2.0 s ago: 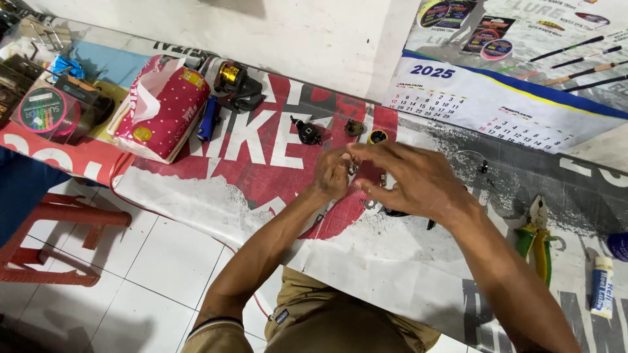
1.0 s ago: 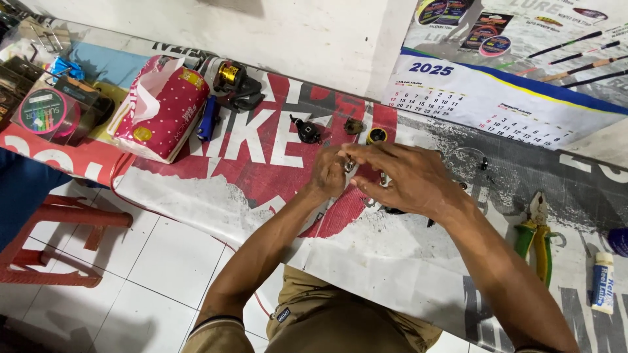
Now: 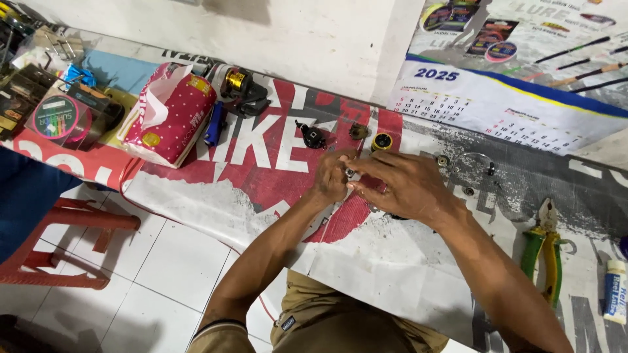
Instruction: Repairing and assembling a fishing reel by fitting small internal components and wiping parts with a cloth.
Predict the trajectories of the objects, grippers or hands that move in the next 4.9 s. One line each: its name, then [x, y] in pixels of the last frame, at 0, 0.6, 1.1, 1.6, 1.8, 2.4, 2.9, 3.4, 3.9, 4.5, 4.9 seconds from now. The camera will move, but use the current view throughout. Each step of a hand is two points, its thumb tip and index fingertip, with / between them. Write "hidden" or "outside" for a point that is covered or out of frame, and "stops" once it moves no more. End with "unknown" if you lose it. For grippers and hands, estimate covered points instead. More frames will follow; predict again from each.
small silver ball bearing: [350, 174] [350, 173] [349, 173] [347, 174] [349, 176] [353, 187] [351, 190] [344, 193] [343, 191] [341, 189] [367, 195]
left hand: [346, 157]/[353, 174] [344, 156]/[348, 175] [353, 175]/[355, 170] [345, 174]/[358, 168] [338, 169]/[353, 178] [345, 175]/[368, 148] [341, 169]/[371, 159] [343, 174]/[370, 168] [345, 174]/[367, 171] [346, 177]/[363, 175] [359, 177]/[367, 181]
right hand: [356, 185]/[351, 167] [356, 184]/[354, 173] [353, 183]/[361, 178] [357, 183]/[353, 161] [356, 186]/[349, 163] [359, 178]/[357, 173] [354, 198]/[345, 186] [342, 204]/[336, 185] [338, 197]/[338, 180] [336, 197]/[333, 181] [366, 200]/[368, 191]

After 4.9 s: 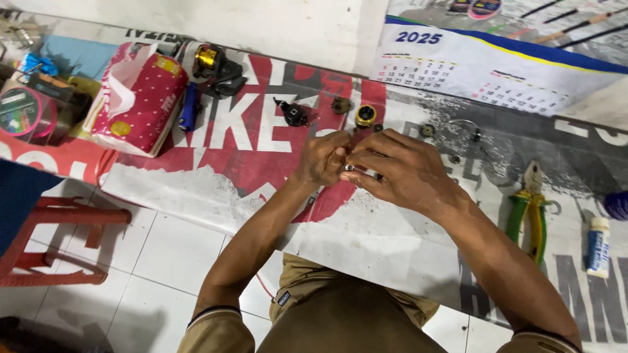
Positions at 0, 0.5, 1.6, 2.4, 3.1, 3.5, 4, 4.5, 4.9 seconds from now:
small silver ball bearing: [349, 168] [437, 140] [458, 160] hidden hidden hidden hidden hidden hidden
red and clear handled screwdriver: hidden hidden hidden [371, 164] hidden hidden [298, 156] [322, 140] [382, 156]
small stained tissue wad: hidden hidden [338, 126] [376, 141] [387, 161] [420, 149] [445, 148] [440, 146] [408, 156]
left hand: [342, 150]/[350, 154] [345, 133]/[351, 142] [352, 123]/[349, 129] [378, 148]/[393, 128] [399, 161]/[393, 164] [349, 152]/[352, 149] [311, 157]/[311, 149] [328, 140]/[340, 136] [400, 153]/[403, 164]
right hand: [347, 173]/[348, 163] [434, 152]/[430, 133] [467, 168]/[458, 155] [445, 181]/[440, 172] [397, 171]/[398, 154] [427, 154]/[422, 144] [452, 155]/[446, 142] [445, 151]/[439, 142] [411, 162]/[421, 150]

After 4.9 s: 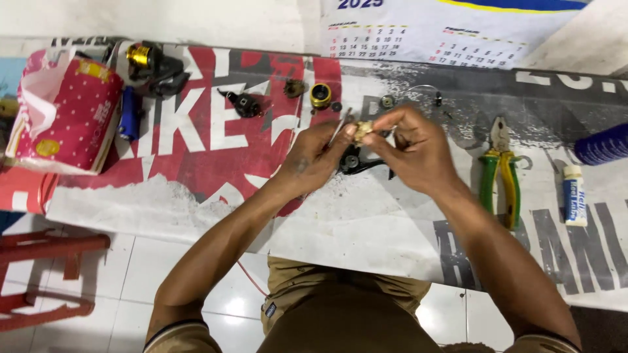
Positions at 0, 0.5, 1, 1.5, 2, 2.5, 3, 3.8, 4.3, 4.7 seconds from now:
small silver ball bearing: hidden hidden hidden hidden hidden [398, 122] [386, 127] [367, 133] hidden hidden
red and clear handled screwdriver: [335, 135] [318, 151] [332, 151] [398, 149] [424, 154] [359, 149] [310, 155] [316, 140] [320, 132] [371, 146]
small stained tissue wad: [362, 130] [336, 119] [361, 132] [443, 126] [479, 137] hidden hidden hidden hidden hidden
left hand: [351, 128]/[358, 140] [343, 126]/[346, 111] [355, 122]/[368, 148] [444, 136]/[449, 119] [475, 138]/[479, 116] [403, 125]/[396, 129] [330, 113]/[353, 114] [365, 138]/[363, 122] [326, 96]/[328, 88] [276, 85]/[285, 85]
right hand: [367, 137]/[375, 123] [351, 147]/[349, 113] [362, 138]/[361, 113] [455, 143]/[453, 120] [479, 146]/[495, 125] outside [568, 101]/[521, 87] [414, 99]/[351, 89] [338, 161]/[329, 136] [389, 170]/[376, 148]

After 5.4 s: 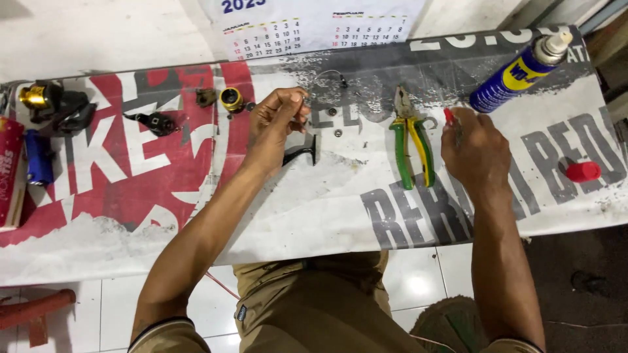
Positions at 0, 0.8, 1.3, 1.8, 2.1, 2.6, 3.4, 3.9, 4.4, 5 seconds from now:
small silver ball bearing: hidden hidden [249, 128] [261, 116] [269, 109] [282, 98] [304, 95] [292, 109] [274, 113] [270, 89]
red and clear handled screwdriver: [450, 120] [428, 136] [444, 138] stops
brass pinion gear: [255, 137] [255, 137] hidden hidden hidden hidden [256, 138] [249, 130] [258, 117] [261, 93]
left hand: [297, 97]/[305, 98] [213, 110]/[223, 110] [243, 132]/[248, 122] [248, 139]/[256, 137] [245, 138]/[253, 137] [241, 120]/[249, 107] [252, 139]/[251, 136] [245, 138]/[244, 128] [255, 119]/[256, 111] [251, 96]/[248, 82]
right hand: [446, 129]/[451, 115] [422, 135]/[432, 124] [357, 140]/[358, 122] [246, 145]/[232, 136] [238, 141]/[241, 132] [289, 102]/[281, 91] [308, 96]/[300, 92] [298, 106]/[288, 107] [280, 110]/[276, 105] [283, 96]/[283, 88]

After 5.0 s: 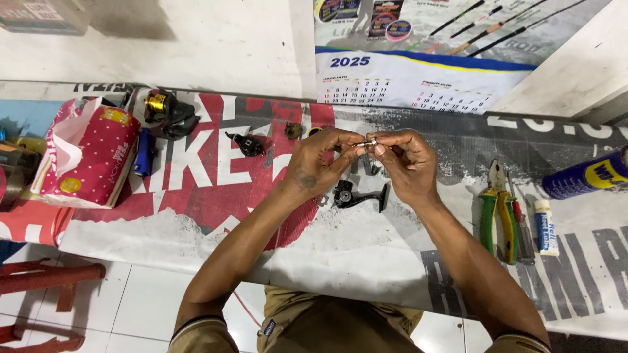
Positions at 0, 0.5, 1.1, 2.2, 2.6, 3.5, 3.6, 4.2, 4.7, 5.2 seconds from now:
small silver ball bearing: [373, 142] [367, 133] [379, 126] [368, 140] [368, 139] hidden hidden [367, 143] stops
brass pinion gear: [363, 144] [360, 133] [368, 126] [364, 141] hidden hidden hidden hidden hidden [361, 142]
left hand: [359, 146]/[360, 135] [353, 136]/[358, 110] [359, 130]/[365, 93] [350, 141]/[361, 136] [353, 140]/[358, 138] [353, 139]/[364, 140] [354, 139]/[366, 141] [356, 147]/[361, 142] [362, 151]/[351, 149] [355, 144]/[347, 152]
right hand: [379, 148]/[380, 142] [369, 139]/[370, 122] [386, 131]/[382, 121] [377, 132]/[369, 144] [373, 138]/[370, 145] [377, 140]/[375, 160] [378, 140]/[373, 160] [372, 145]/[378, 158] [374, 144]/[371, 156] [369, 149]/[371, 157]

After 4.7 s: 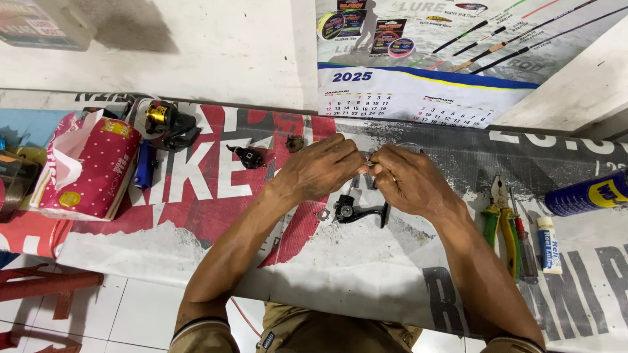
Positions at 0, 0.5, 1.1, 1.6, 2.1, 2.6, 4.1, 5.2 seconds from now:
small silver ball bearing: [369, 163] [368, 161] [368, 166] [366, 167] hidden hidden hidden [361, 236]
brass pinion gear: hidden [364, 160] [365, 166] [361, 167] [347, 167] [332, 179] [430, 204] [329, 168]
left hand: [365, 170]/[354, 167] [358, 163]/[350, 171] [361, 158]/[349, 178] [357, 157]/[347, 184] [339, 165]/[344, 181] [327, 175]/[326, 194] [430, 215]/[436, 206] [330, 180]/[334, 167]
right hand: [376, 163]/[374, 174] [371, 167]/[373, 175] [372, 169]/[375, 179] [376, 165]/[364, 177] [388, 176]/[383, 181] [365, 243]/[356, 239] [528, 232]/[533, 216] [378, 182]/[358, 167]

